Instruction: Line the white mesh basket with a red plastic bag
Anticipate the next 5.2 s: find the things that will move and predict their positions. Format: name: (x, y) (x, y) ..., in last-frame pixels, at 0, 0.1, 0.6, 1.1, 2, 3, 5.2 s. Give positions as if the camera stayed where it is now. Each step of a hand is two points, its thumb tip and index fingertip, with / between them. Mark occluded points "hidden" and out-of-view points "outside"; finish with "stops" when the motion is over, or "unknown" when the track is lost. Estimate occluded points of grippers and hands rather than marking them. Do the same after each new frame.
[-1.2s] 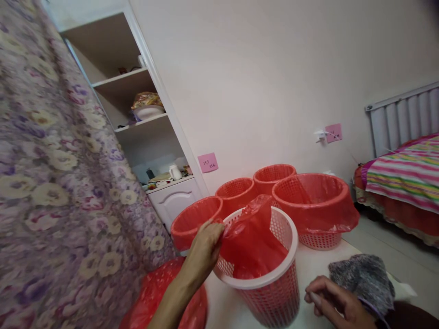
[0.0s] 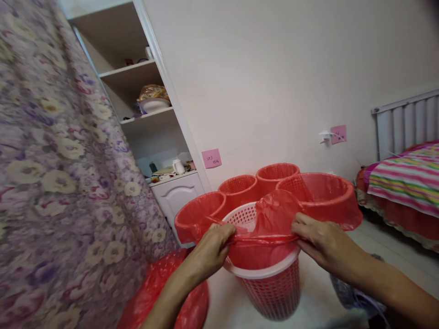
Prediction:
red plastic bag: (264, 233) (263, 234) (261, 237) (258, 241) (256, 262) (256, 255) (261, 251)
white mesh basket: (266, 274) (266, 274) (266, 274) (266, 274) (266, 274) (265, 251) (260, 241)
left hand: (224, 246)/(229, 246) (225, 254)/(235, 248) (216, 249)/(222, 256) (229, 258)/(233, 266) (244, 291)/(245, 300) (213, 257)/(196, 242) (213, 245)/(211, 240)
right hand: (296, 239)/(297, 247) (297, 243)/(293, 249) (302, 234)/(296, 239) (300, 251)/(288, 243) (309, 271)/(303, 285) (305, 232)/(303, 217) (309, 225)/(311, 234)

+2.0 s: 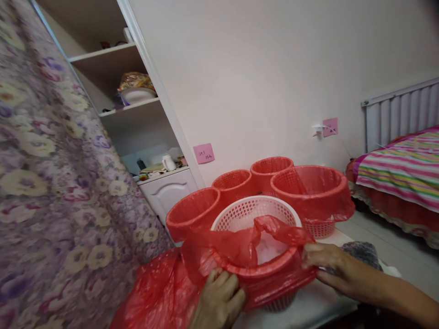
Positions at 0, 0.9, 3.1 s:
red plastic bag: (252, 262) (253, 254) (258, 249)
white mesh basket: (261, 256) (262, 251) (256, 240)
left hand: (241, 294)/(242, 302) (206, 259)/(188, 244) (206, 245)/(204, 240)
right hand: (308, 269)/(303, 284) (302, 228)/(299, 211) (306, 220)/(307, 228)

